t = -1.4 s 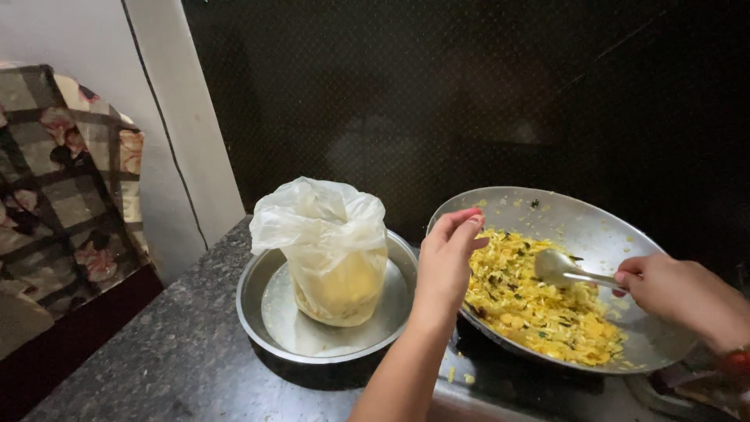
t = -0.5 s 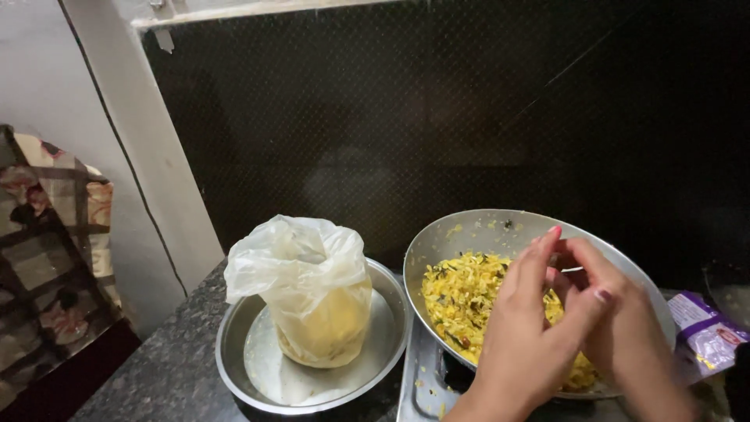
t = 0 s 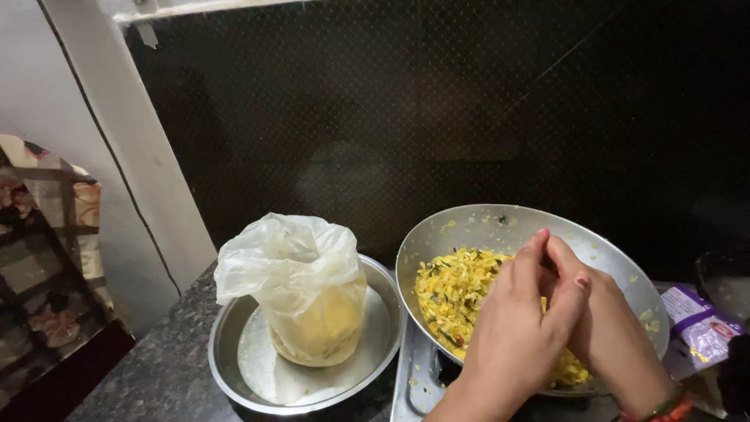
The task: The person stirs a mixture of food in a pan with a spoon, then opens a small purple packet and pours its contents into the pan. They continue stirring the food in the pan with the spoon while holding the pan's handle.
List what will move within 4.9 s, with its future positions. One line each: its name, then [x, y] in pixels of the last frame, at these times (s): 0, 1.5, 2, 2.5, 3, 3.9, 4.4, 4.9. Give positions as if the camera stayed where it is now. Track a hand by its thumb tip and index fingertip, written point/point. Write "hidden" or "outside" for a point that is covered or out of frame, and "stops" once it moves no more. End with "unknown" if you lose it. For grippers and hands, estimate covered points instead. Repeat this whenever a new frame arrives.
steel fork: hidden hidden hidden hidden hidden hidden [529, 304] [537, 287]
left hand: [582, 283]/[537, 231] [548, 280]/[511, 234] [546, 279]/[509, 234] [546, 278]/[508, 234] [547, 281]/[510, 235] [545, 278]/[508, 234] [512, 248]/[480, 221] [484, 234]/[464, 219]
right hand: [535, 274]/[539, 246] [508, 273]/[520, 257] [503, 269]/[516, 254] [504, 271]/[514, 241] [503, 272]/[515, 245] [504, 271]/[514, 242] [538, 283]/[542, 277] [591, 285]/[554, 281]

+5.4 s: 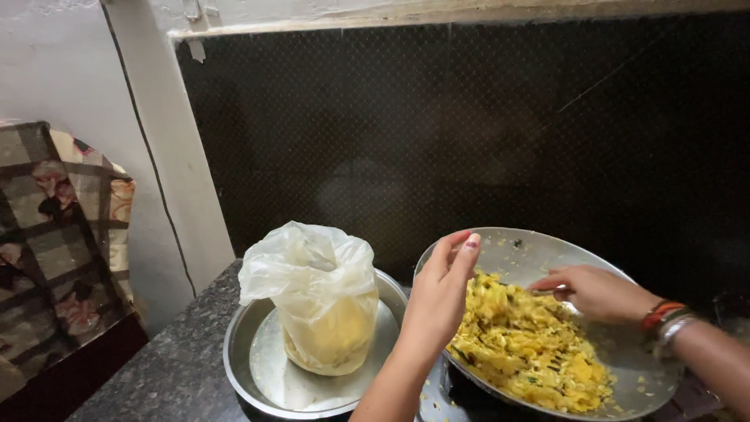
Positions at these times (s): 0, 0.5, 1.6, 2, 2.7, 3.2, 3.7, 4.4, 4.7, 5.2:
steel fork: [544, 293] [579, 305] [587, 273] [479, 275] [556, 277] [572, 270] [564, 328] [596, 278] [614, 344] [555, 309]
left hand: [472, 241]/[472, 238] [470, 245]/[471, 236] [474, 244]/[475, 240] [447, 242]/[451, 243] [457, 242]/[459, 242] [468, 243]/[470, 241] [478, 246]/[478, 243] [479, 249]/[480, 247] [480, 249]/[481, 248] [474, 250]/[475, 250]
right hand: [563, 303]/[533, 288] [589, 306]/[576, 303] [612, 276]/[610, 272] [512, 273]/[486, 268] [596, 285]/[564, 272] [605, 277]/[569, 269] [569, 325]/[571, 334] [615, 288]/[610, 280] [630, 344]/[628, 345] [577, 305]/[579, 318]

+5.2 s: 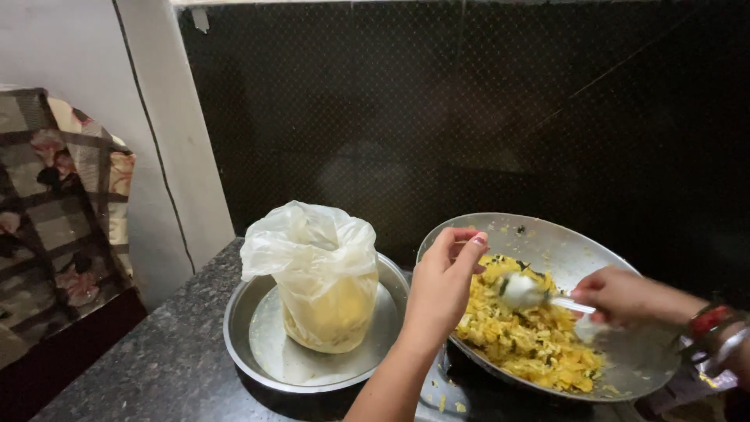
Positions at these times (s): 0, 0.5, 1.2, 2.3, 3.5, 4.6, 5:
steel fork: [553, 301] [583, 303] [493, 267] [532, 283] [560, 280] [547, 336] [543, 285]
left hand: [479, 238]/[480, 239] [478, 237]/[481, 237] [422, 221]/[449, 233] [443, 224]/[468, 239] [449, 221]/[474, 237] [455, 220]/[479, 236] [449, 221]/[472, 234]
right hand: [575, 298]/[576, 311] [608, 296]/[612, 301] [517, 269]/[492, 265] [561, 281]/[540, 274] [595, 281]/[597, 289] [567, 329]/[582, 343] [575, 287]/[573, 295]

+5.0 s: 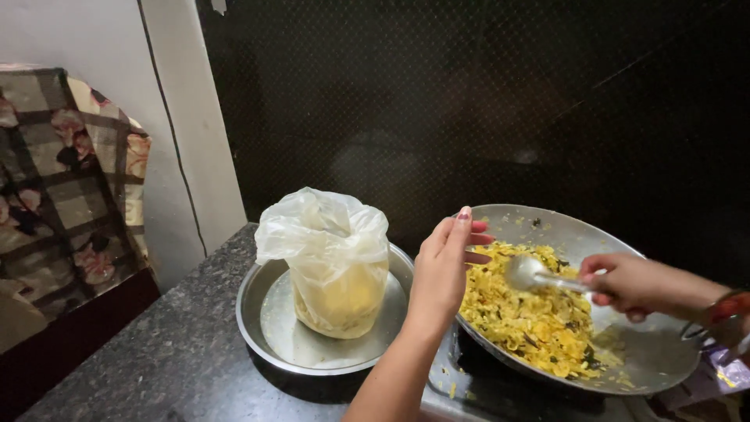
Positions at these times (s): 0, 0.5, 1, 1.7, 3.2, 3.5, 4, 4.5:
steel fork: [553, 280] [583, 301] [541, 245] [564, 270] [557, 308] [564, 262] [602, 305] [631, 311]
left hand: [462, 213]/[484, 226] [463, 216]/[486, 231] [453, 213]/[477, 228] [452, 215]/[478, 231] [461, 214]/[486, 231] [456, 212]/[482, 231] [493, 225]/[511, 243] [555, 273]/[555, 282]
right hand: [586, 283]/[584, 291] [619, 295]/[624, 296] [589, 254]/[569, 246] [606, 270]/[574, 275] [558, 308]/[566, 325] [592, 267]/[594, 278] [613, 308]/[621, 306] [720, 315]/[730, 293]

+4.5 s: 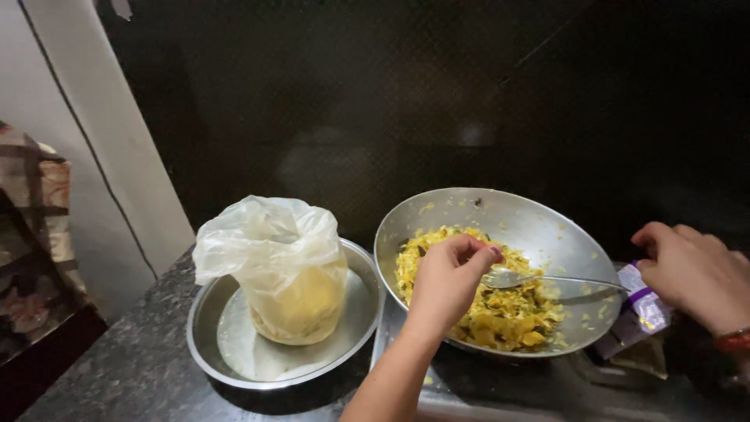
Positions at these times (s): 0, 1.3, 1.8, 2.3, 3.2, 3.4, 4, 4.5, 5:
purple spice packet: [636, 309] [636, 270] [545, 178] [500, 182] [461, 183] [459, 175] [456, 157] [452, 144] [450, 162]
left hand: [492, 251]/[495, 259] [498, 248]/[495, 256] [555, 228]/[520, 190] [496, 192]/[501, 199] [478, 165]/[462, 162] [482, 161]/[462, 158] [463, 169]/[451, 158] [446, 167]/[435, 154] [456, 181]/[441, 172]
right hand: [643, 266]/[650, 245] [643, 229]/[662, 242] [564, 145]/[561, 155] [544, 197]/[528, 204] [500, 180]/[494, 170] [499, 176]/[491, 167] [494, 171]/[485, 161] [489, 160]/[480, 153] [483, 182]/[475, 179]

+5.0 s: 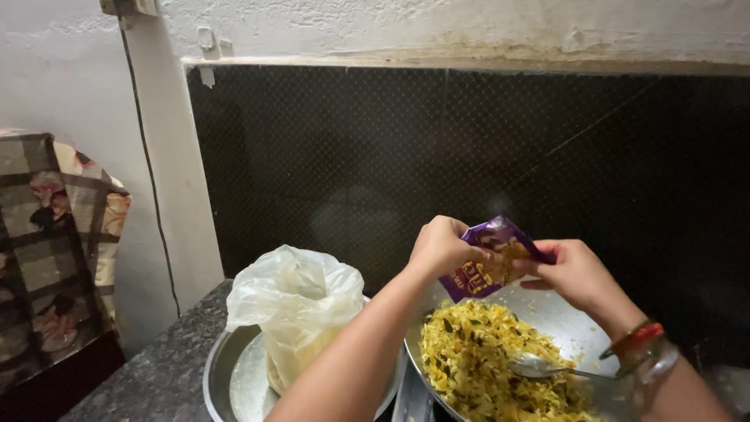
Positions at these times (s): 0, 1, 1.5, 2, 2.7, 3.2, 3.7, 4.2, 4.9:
purple spice packet: [493, 259] [555, 304] [493, 273] [496, 240] [549, 243] [542, 246] [563, 297] [611, 309] outside
left hand: [489, 259]/[475, 247] [549, 318]/[533, 298] [487, 288]/[461, 270] [462, 246]/[460, 234] [535, 251]/[525, 239] [509, 242]/[488, 221] [555, 258]/[557, 243] [602, 276]/[577, 276] [603, 309]/[594, 306]
right hand: [516, 263]/[508, 258] [578, 303]/[576, 304] [516, 277]/[513, 273] [518, 244]/[518, 237] [575, 248]/[571, 239] [566, 262]/[559, 265] [578, 293]/[577, 274] [636, 294]/[621, 285] outside

